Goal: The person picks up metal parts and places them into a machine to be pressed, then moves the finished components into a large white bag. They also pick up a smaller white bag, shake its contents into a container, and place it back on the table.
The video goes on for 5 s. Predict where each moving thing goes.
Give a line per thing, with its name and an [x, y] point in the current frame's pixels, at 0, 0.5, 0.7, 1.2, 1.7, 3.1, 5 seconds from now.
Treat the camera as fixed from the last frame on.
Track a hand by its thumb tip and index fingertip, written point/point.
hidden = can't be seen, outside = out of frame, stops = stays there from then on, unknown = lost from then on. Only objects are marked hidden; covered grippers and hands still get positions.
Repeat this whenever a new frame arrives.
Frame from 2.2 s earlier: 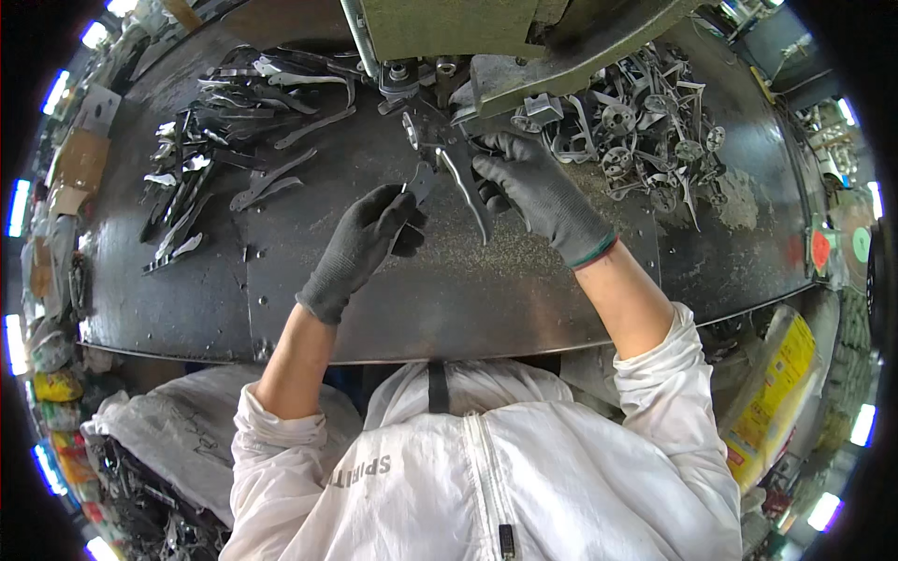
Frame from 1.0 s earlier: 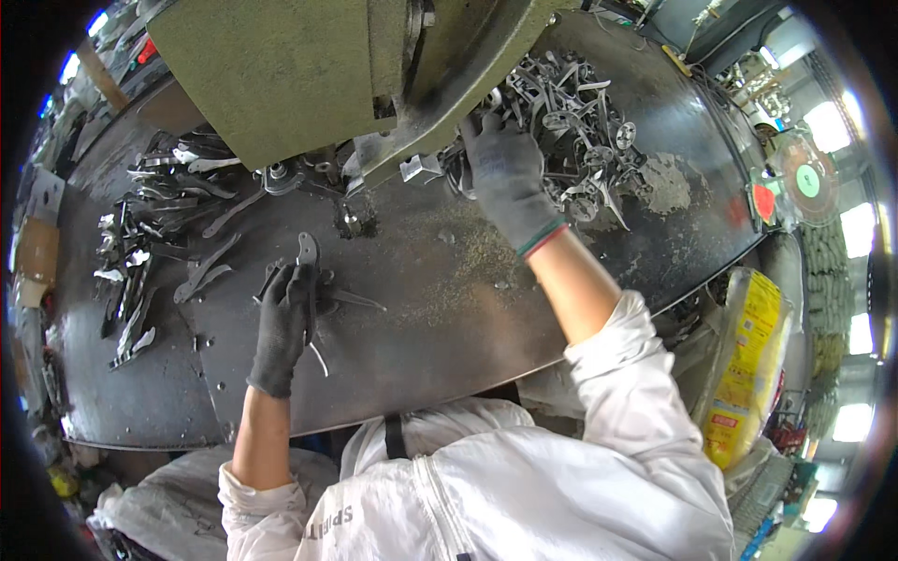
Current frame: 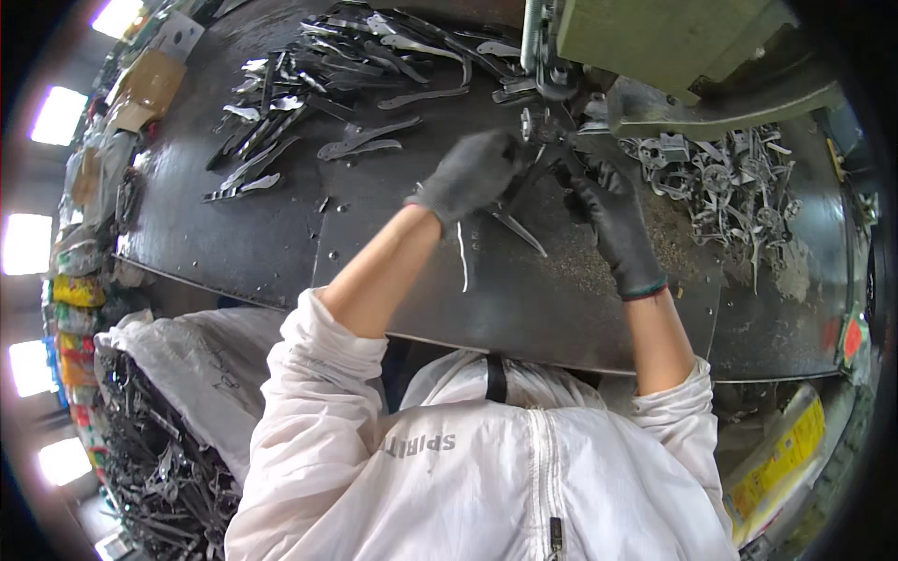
metal trigger lever: [530, 175] [528, 179] [560, 200] [569, 225] [414, 262] stops
metal caulking gun frame: [561, 140] [571, 143] [576, 158] [590, 194] [482, 219] stops
metal trigger lever: [358, 147] [344, 135] [361, 127] [584, 181] [531, 159] [542, 181] hidden
metal trigger lever: [421, 98] [421, 98] [421, 98] [421, 98] [421, 98] [427, 110] [504, 172]
left hand: [511, 156]/[503, 154] [357, 155]/[352, 137] [360, 151]/[348, 124] [567, 193]/[569, 187] [531, 168]/[535, 179] [415, 103]/[418, 96] [506, 174]/[510, 187]
right hand: [579, 181]/[574, 169] [585, 178]/[578, 166] [585, 191]/[579, 179] [587, 178]/[581, 162] [641, 142]/[629, 130] [583, 183]/[581, 169] [760, 189]/[756, 170]

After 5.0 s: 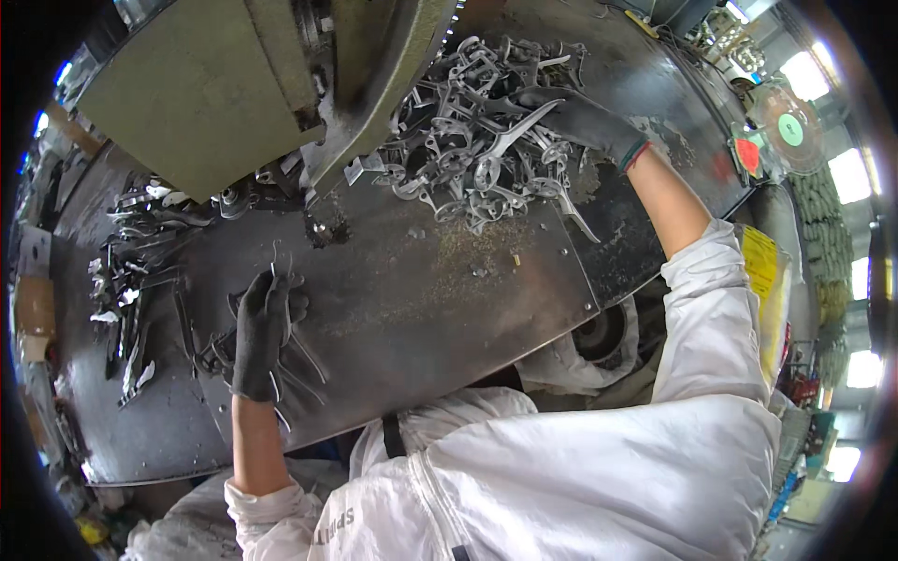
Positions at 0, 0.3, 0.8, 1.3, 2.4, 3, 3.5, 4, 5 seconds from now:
metal trigger lever: [279, 278] [272, 274] [293, 237] [296, 236] [309, 267] [327, 277] hidden hidden hidden
metal caulking gun frame: [516, 129] [540, 111] [416, 192] [355, 200] [338, 214] [333, 228] hidden hidden hidden
metal trigger lever: hidden hidden hidden hidden [164, 294] [196, 270] [312, 258] [278, 262] [307, 234]
metal caulking gun frame: hidden hidden hidden hidden hidden hidden hidden [547, 125] [326, 214]
left hand: [281, 279]/[295, 283] [275, 276]/[291, 273] [291, 254]/[301, 252] [292, 246]/[304, 248] [176, 294]/[162, 295] [210, 292]/[201, 282] [316, 292]/[311, 285] [292, 277]/[291, 281] [301, 249]/[298, 232]
right hand: [529, 113]/[518, 98] [523, 106]/[507, 103] [412, 217]/[402, 201] [347, 213]/[340, 211] [337, 244]/[332, 230] [343, 253]/[343, 243] [406, 198]/[404, 176] [565, 134]/[553, 119] [331, 232]/[325, 219]

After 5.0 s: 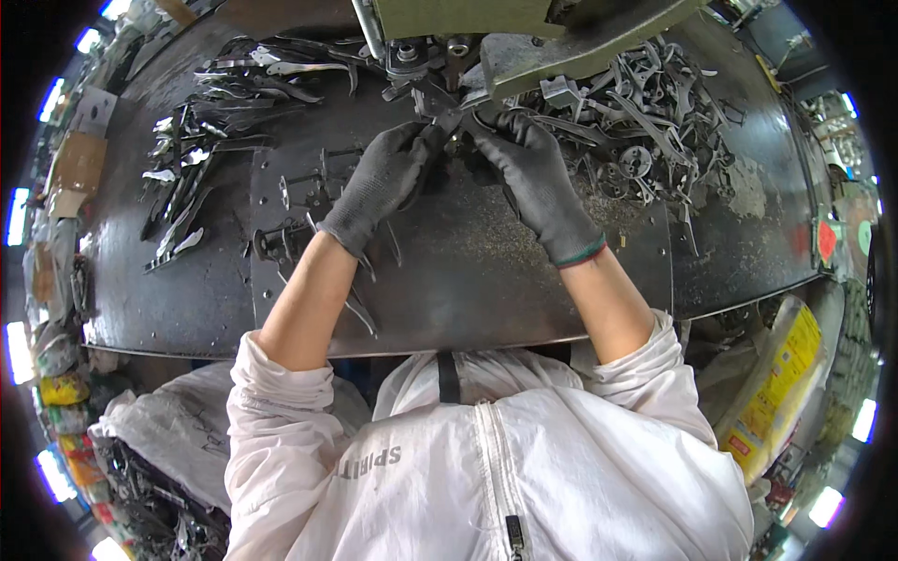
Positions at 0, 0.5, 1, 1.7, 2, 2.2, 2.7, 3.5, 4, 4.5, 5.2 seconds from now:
metal trigger lever: [439, 133] [427, 169] [450, 181] hidden hidden hidden hidden hidden [362, 227] [362, 227] hidden
metal caulking gun frame: [474, 119] [458, 120] [467, 126] hidden hidden hidden hidden hidden [371, 181] [371, 181] hidden
metal trigger lever: hidden hidden [177, 204] [433, 156] [591, 219] [569, 205] [508, 171] [426, 139] [429, 169] [432, 179] [430, 246]
metal caulking gun frame: hidden hidden hidden hidden hidden hidden [658, 177] [462, 122] [460, 126] [461, 130] hidden
metal trigger lever: hidden hidden hidden hidden hidden hidden hidden hidden hidden [181, 210] [437, 151]
left hand: [430, 145]/[428, 130] [259, 146]/[258, 147] [203, 175]/[208, 177] [432, 200]/[428, 196] [564, 219]/[578, 200] [632, 181]/[650, 171] [490, 182]/[486, 166] [433, 128]/[440, 145] [257, 166]/[257, 148] [201, 194]/[201, 191] [451, 178]/[451, 169]
right hand: [475, 138]/[469, 124] [467, 139]/[466, 132] [482, 151]/[474, 146] [532, 164]/[530, 140] [695, 230]/[700, 203] [708, 211]/[720, 184] [652, 172]/[644, 153] [467, 125]/[459, 123] [480, 146]/[474, 137] [479, 155]/[470, 142] [517, 132]/[501, 111]

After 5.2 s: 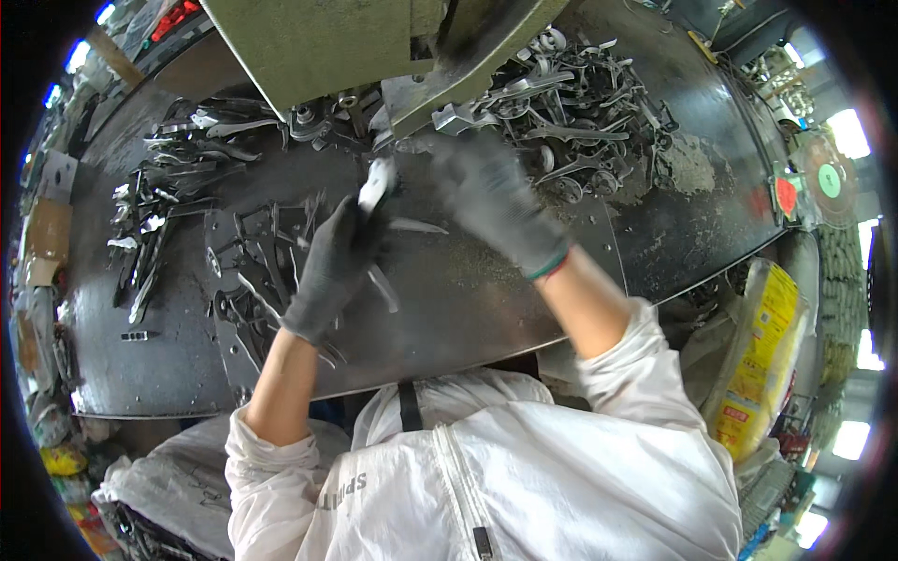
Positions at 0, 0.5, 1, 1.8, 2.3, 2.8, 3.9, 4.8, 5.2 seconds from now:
metal trigger lever: [375, 189] [337, 200] [361, 182] [388, 219] hidden hidden hidden [309, 218] hidden
metal caulking gun frame: hidden [514, 121] [395, 160] [397, 169] [380, 166] [279, 201] [279, 201] [279, 201] hidden
metal trigger lever: hidden hidden hidden [177, 202] [326, 206] [338, 192] [372, 172] [376, 223] [359, 209]
metal caulking gun frame: hidden hidden hidden hidden hidden [550, 136] [395, 157] [381, 173] [383, 178]
metal trigger lever: hidden hidden hidden hidden hidden hidden hidden [204, 167] [342, 201]
left hand: [390, 214]/[391, 205] [328, 223]/[334, 229] [365, 188]/[374, 187] [198, 211]/[194, 191] [299, 231]/[301, 205] [340, 206]/[350, 205] [364, 178]/[374, 177] [213, 153]/[229, 161] [346, 245]/[357, 199]
right hand: [450, 160]/[432, 143] [528, 130]/[519, 104] [396, 181]/[395, 162] [405, 190]/[399, 186] [405, 199]/[402, 183] [565, 160]/[569, 144] [397, 173]/[390, 160] [403, 187]/[398, 174] [400, 196]/[397, 189]

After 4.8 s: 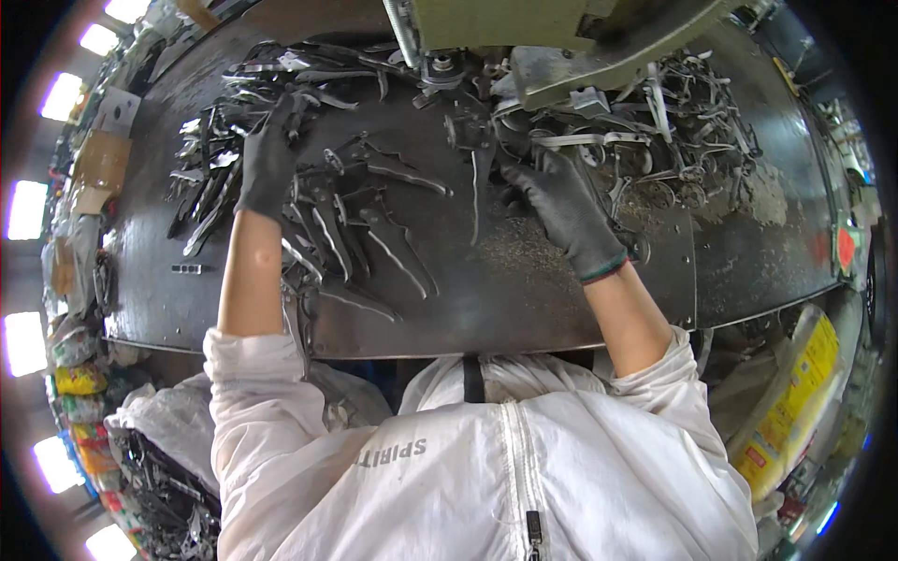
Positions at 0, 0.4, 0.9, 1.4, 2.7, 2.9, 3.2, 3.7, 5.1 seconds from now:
metal trigger lever: [478, 194] [460, 177] [439, 252] [439, 252] [439, 252] hidden hidden hidden hidden
metal caulking gun frame: [491, 144] [489, 150] hidden hidden [419, 207] hidden hidden hidden hidden
metal trigger lever: [288, 115] [446, 166] [448, 149] [480, 143] [463, 187] [432, 193] [367, 210] stops
metal caulking gun frame: [568, 140] [568, 140] [581, 145] [511, 134] [494, 147] [487, 135] [393, 162] stops
metal trigger lever: hidden hidden hidden hidden [354, 139] [519, 160] [438, 178] [459, 147] [454, 181]
metal caulking gun frame: hidden hidden hidden hidden [598, 145] [598, 145] [604, 152] [674, 114] [477, 135]
left hand: [304, 99]/[319, 110] [454, 209]/[466, 165] [450, 172]/[447, 175] [477, 150]/[481, 141] [345, 158]/[340, 136] [506, 181]/[502, 166] [436, 181]/[430, 177] [457, 168]/[458, 168] [208, 262]/[198, 251]
right hand: [510, 162]/[505, 149] [504, 171]/[500, 164] [589, 125]/[588, 99] [522, 153]/[516, 142] [509, 179]/[507, 162] [511, 175]/[510, 153] [614, 145]/[616, 146] [662, 154]/[669, 133] [520, 167]/[520, 153]

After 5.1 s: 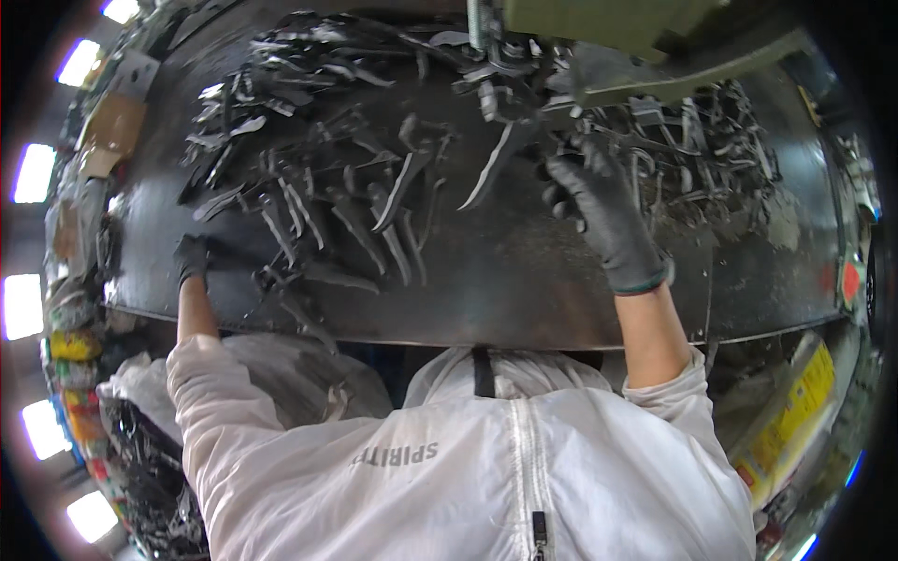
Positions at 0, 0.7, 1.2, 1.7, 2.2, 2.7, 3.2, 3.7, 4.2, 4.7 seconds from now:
metal trigger lever: [490, 168] hidden hidden hidden hidden [393, 196] hidden hidden hidden hidden
metal caulking gun frame: [522, 123] hidden hidden hidden hidden [421, 149] hidden hidden hidden hidden
metal trigger lever: [189, 250] [585, 167] [481, 149] [526, 135] [494, 168] [500, 171] [494, 169] [424, 191] [360, 215] [360, 215]
metal caulking gun frame: hidden hidden [633, 214] [570, 136] [532, 126] [533, 124] [537, 130] [398, 151] stops
metal trigger lever: hidden hidden hidden hidden hidden [245, 227] [363, 121] [460, 154] [506, 145] [516, 143]
metal caulking gun frame: hidden hidden hidden hidden hidden hidden hidden [561, 109] [563, 131] [548, 125]
left hand: [218, 234]/[208, 223] [530, 185]/[530, 162] [477, 160]/[482, 166] [513, 145]/[512, 143] [411, 119]/[411, 104] [219, 202]/[215, 206] [347, 148]/[357, 138] [464, 161]/[464, 161] [503, 147]/[505, 146] [525, 134]/[526, 140]
right hand: [559, 161]/[558, 148] [592, 195]/[572, 177] [646, 192]/[635, 175] [573, 140]/[562, 136] [551, 156]/[545, 145] [550, 150]/[539, 140] [545, 161]/[540, 150] [579, 128]/[571, 108] [576, 142]/[565, 136] [561, 149]/[555, 132]

